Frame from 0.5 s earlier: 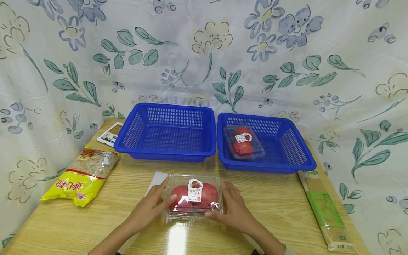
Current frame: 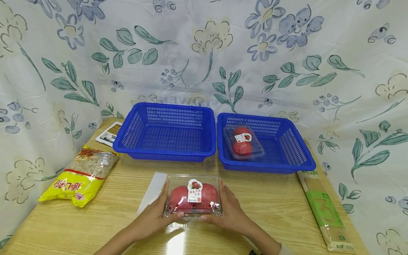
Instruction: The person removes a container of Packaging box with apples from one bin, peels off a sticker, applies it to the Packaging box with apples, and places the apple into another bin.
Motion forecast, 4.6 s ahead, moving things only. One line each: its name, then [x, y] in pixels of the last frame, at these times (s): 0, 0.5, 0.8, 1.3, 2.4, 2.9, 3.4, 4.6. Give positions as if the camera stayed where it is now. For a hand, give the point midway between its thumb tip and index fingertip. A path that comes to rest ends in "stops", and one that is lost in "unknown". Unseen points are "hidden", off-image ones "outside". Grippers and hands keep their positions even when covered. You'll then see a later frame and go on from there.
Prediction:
clear plastic box of apples: [194, 196] [193, 197] [195, 196] [196, 194] [200, 190] [206, 188] [212, 184] [245, 165]
left hand: [171, 195] [171, 200] [172, 200] [173, 197] [177, 193] [181, 191] unknown
right hand: [207, 197] [207, 197] [208, 196] [209, 194] [215, 190] [220, 188] [227, 184] [261, 167]

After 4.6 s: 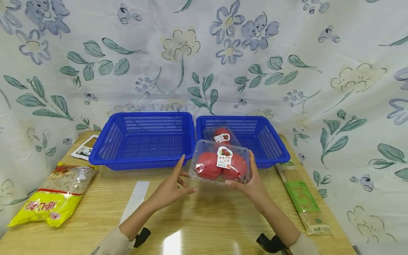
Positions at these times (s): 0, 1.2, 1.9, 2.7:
clear plastic box of apples: [221, 163] [244, 146] [253, 131] [256, 127]
left hand: [186, 171] [203, 150] stops
right hand: [236, 164] [257, 148] [263, 135] [262, 130]

